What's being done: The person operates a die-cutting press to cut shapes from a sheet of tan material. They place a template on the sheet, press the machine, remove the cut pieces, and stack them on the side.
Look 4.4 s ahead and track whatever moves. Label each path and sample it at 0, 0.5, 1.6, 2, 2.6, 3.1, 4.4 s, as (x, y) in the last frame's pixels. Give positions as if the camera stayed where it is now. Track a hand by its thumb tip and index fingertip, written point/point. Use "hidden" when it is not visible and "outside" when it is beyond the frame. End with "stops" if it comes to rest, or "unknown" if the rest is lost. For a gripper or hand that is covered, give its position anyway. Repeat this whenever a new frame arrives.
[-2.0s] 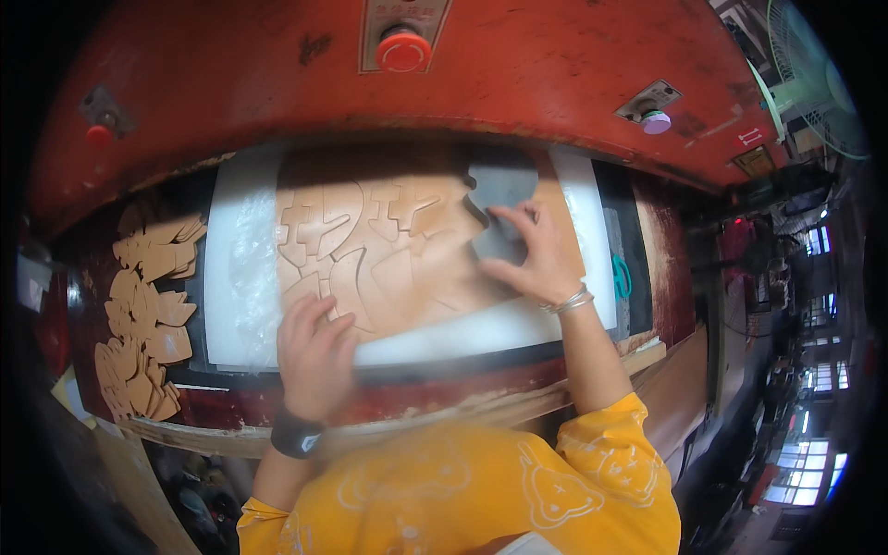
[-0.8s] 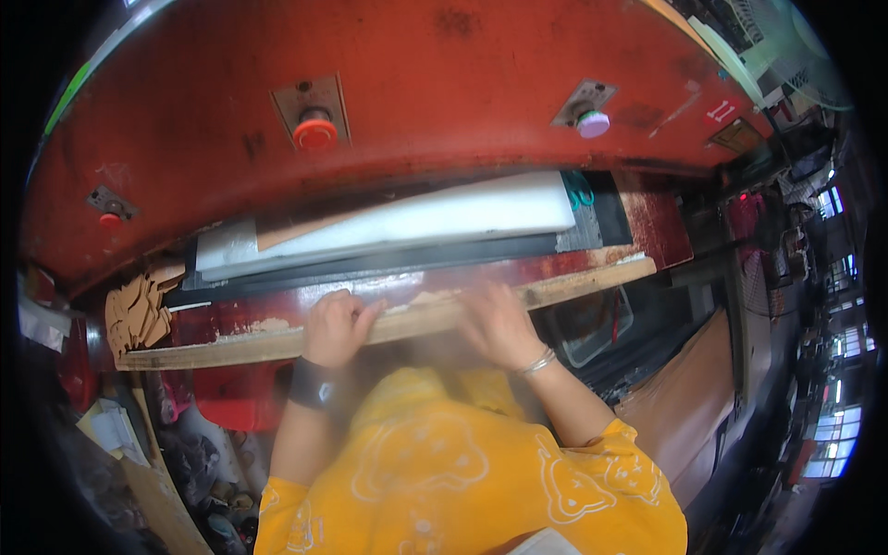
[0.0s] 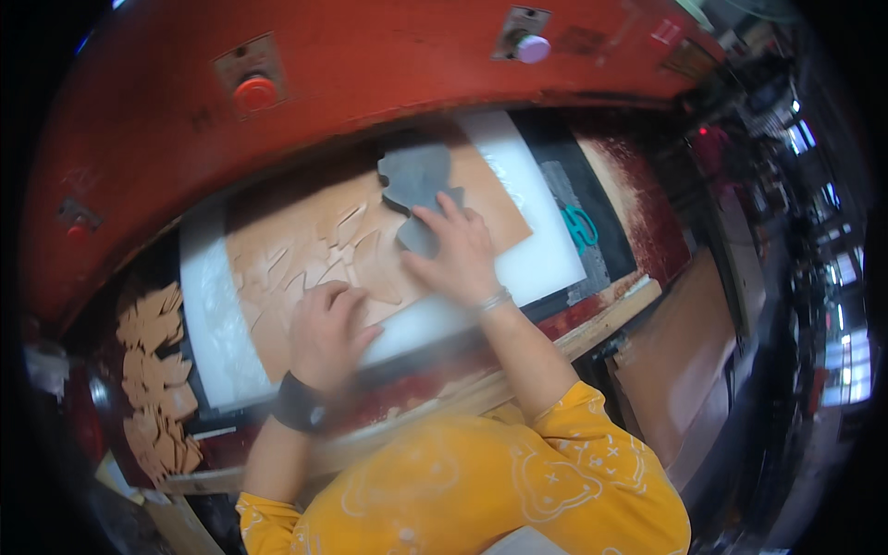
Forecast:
grey metal cutting die: (418, 191) hidden (552, 133) stops
large tan sheet: (354, 243) (311, 226) (310, 164) (333, 195) (349, 191) (341, 203) (346, 209)
bunch of tan cut pieces: hidden hidden (397, 164) (336, 116) (326, 111) (238, 49) (363, 308)
left hand: (372, 331)/(361, 302) (375, 289)/(377, 274) (412, 213)/(423, 178) (303, 98)/(326, 88) (299, 112)/(323, 95) (213, 69)/(234, 46) (356, 325)/(374, 283)
right hand: (409, 253)/(423, 207) (603, 199)/(601, 186) (442, 201)/(419, 191) (425, 246)/(424, 261) (370, 122)/(388, 108) (443, 166)/(445, 155) (389, 319)/(371, 328)

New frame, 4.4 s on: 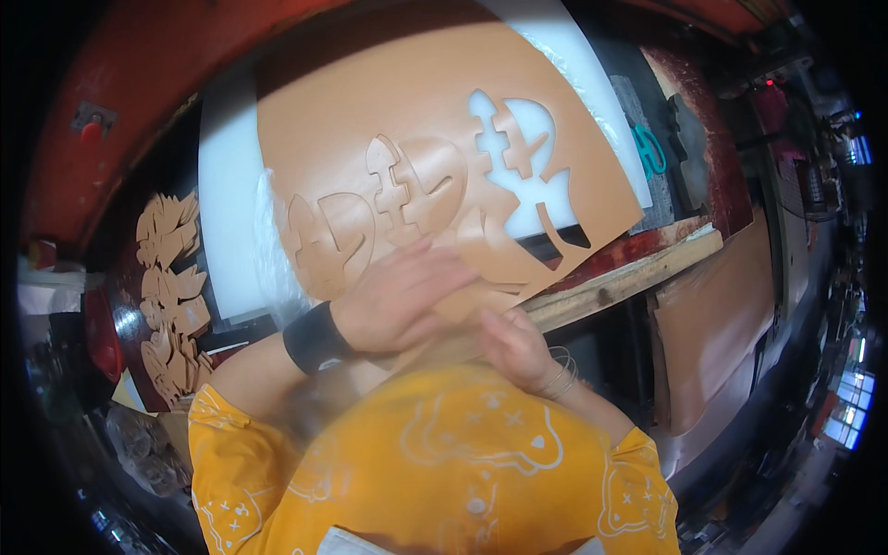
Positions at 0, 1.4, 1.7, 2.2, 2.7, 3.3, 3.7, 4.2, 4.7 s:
large tan sheet: (430, 173) (452, 191) (433, 197) (439, 183) (439, 197) (425, 214) (430, 213) (427, 206) (453, 184)
bunch of tan cut pieces: (451, 298) (308, 109) (254, 91) (302, 128) (302, 99) (148, 231) (304, 368) (396, 367) (248, 297)
left hand: (439, 317)/(466, 271) (226, 101)/(250, 81) (178, 90)/(198, 72) (222, 100)/(254, 70) (220, 81)/(239, 65) (133, 255)/(153, 208) (320, 406)/(322, 386) (423, 444)/(434, 415) (173, 301)/(204, 269)
right hand: (477, 310)/(454, 317) (471, 250)/(471, 249) (467, 255)/(468, 251) (346, 235)/(361, 214) (419, 285)/(395, 215) (475, 359)/(453, 306) (425, 395)/(399, 373) (447, 370)/(413, 375) (438, 381)/(446, 383)

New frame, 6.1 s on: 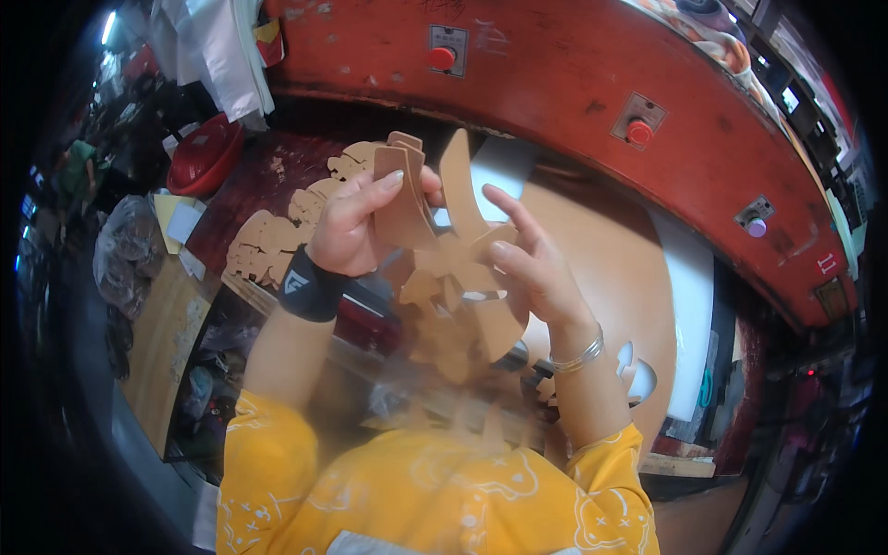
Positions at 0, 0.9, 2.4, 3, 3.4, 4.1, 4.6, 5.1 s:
bunch of tan cut pieces: (441, 250) (372, 206) (402, 196) (385, 218) (382, 219) (282, 214) (270, 157) (331, 206)
left hand: (384, 171)/(426, 175) (331, 176)/(367, 185) (376, 200)/(403, 191) (358, 220)/(388, 216) (357, 193)/(385, 200) (256, 164)/(279, 159) (244, 128)/(255, 123) (368, 307)/(371, 277)
right hand: (487, 244)/(483, 196) (418, 195)/(441, 164) (435, 214)/(443, 203) (420, 225)/(420, 213) (395, 251)/(397, 211) (445, 266)/(449, 247) (529, 311)/(529, 295) (676, 419)/(684, 407)

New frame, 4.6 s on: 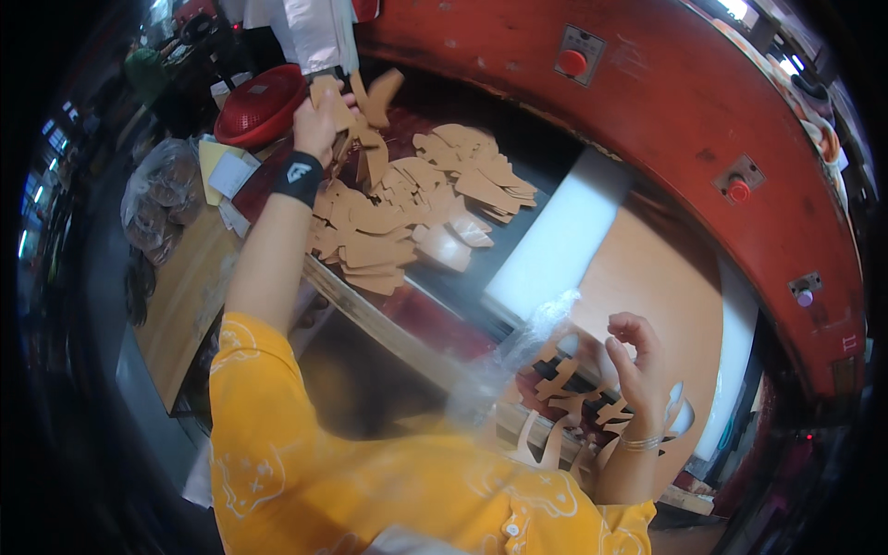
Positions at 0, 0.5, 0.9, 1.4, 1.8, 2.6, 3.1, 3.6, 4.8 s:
grey metal cutting die: hidden hidden (740, 452) (743, 444) (743, 436) (665, 306) (634, 288) (641, 298) (648, 298)
large tan sheet: (645, 319) (645, 319) (645, 319) (655, 378) (650, 365) (622, 340) (618, 330) (608, 361) (608, 361)
bunch of tan cut pieces: (357, 122) (430, 194) hidden hidden hidden hidden hidden hidden hidden
dark red sliding press table with wooden edge: (472, 368) (472, 368) (472, 368) (472, 368) (472, 368) (472, 368) (472, 368) (472, 368) (567, 407)
left hand: (330, 84)/(342, 81) (450, 309)/(460, 278) (526, 302)/(525, 263) (536, 293)/(542, 274) (539, 296)/(551, 276) (555, 313)/(570, 294) (556, 318)/(567, 297) (590, 279)/(609, 244) (576, 343)/(586, 316)
right hand: (613, 343)/(615, 327) (696, 459)/(705, 450) (685, 457)/(702, 451) (714, 461)/(736, 455) (711, 455)/(739, 437) (645, 382)/(661, 333) (641, 362)/(634, 323) (660, 369)/(689, 326) (758, 354)/(783, 349)

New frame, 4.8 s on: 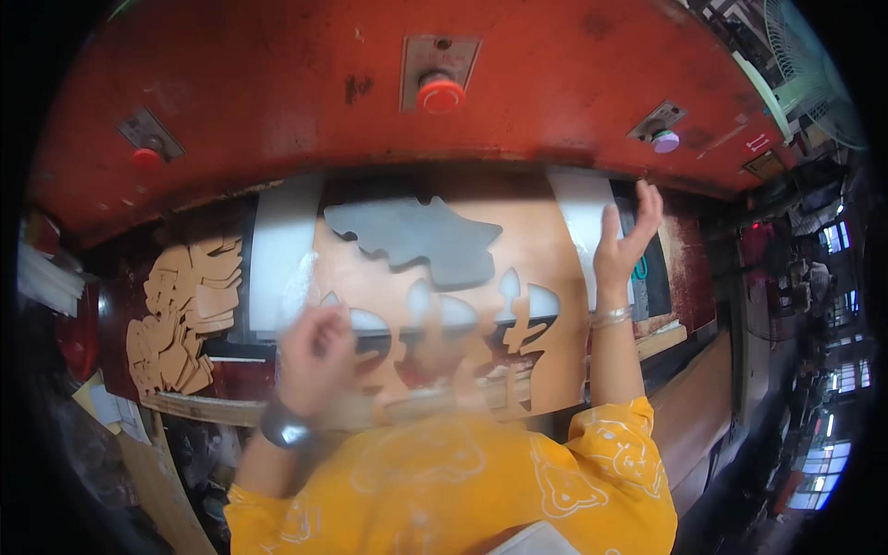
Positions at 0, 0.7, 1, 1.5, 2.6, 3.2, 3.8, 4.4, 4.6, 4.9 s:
grey metal cutting die: (413, 237) hidden hidden hidden (517, 333) (518, 334) (524, 333) (525, 337) (522, 334) (519, 332)
large tan sheet: (444, 298) (444, 298) (444, 298) (444, 298) (458, 371) (442, 374) (444, 372) (460, 379) stops
dark red sliding press table with wooden edge: (416, 386) (359, 332) (351, 341) (350, 366) (444, 475) stops
left hand: (359, 339)/(352, 307) (441, 344)/(428, 342) (441, 341)/(427, 339) (441, 377)/(428, 369) (371, 411)/(361, 381) (364, 410)/(354, 378) (360, 411)/(350, 380) (469, 338)/(469, 288) (464, 335)/(467, 284) (459, 325)/(462, 278)
right hand: (613, 204)/(647, 181) (577, 316)/(578, 293) (518, 355)/(520, 338) (517, 366)/(515, 361) (541, 380)/(548, 345) (538, 378)/(543, 347) (537, 380)/(548, 346) (550, 397)/(598, 344) (550, 400)/(594, 345) (561, 402)/(594, 346)

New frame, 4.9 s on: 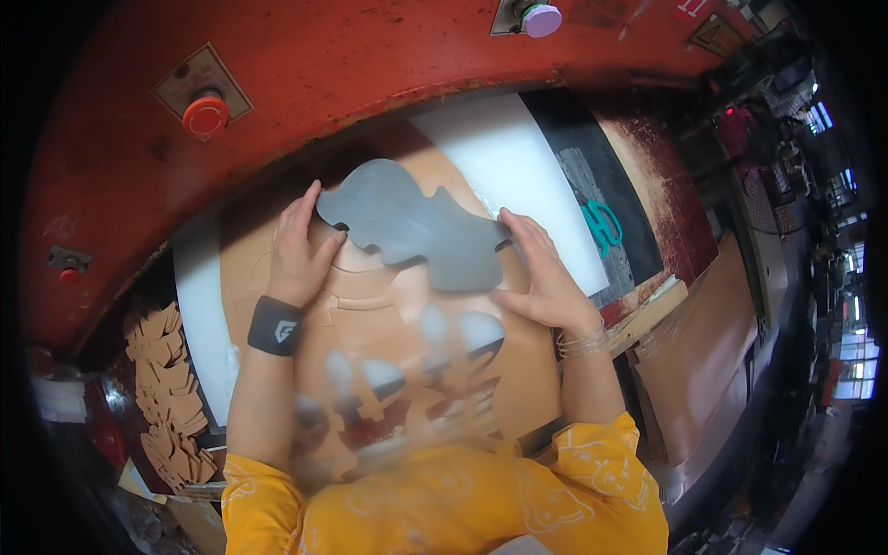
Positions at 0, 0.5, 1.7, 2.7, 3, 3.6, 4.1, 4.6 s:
left hand: (339, 236)/(318, 184) (341, 229)/(324, 181) (340, 225)/(326, 178) (346, 221)/(345, 168) (331, 217)/(336, 166) (332, 217)/(336, 168) (349, 258)/(347, 208) (354, 289)/(366, 264)
right hand: (494, 295)/(507, 211) (483, 291)/(500, 217) (494, 298)/(495, 229) (507, 277)/(522, 219) (533, 279)/(527, 222) (535, 281)/(522, 220) (550, 273)/(530, 229) (559, 272)/(537, 243)

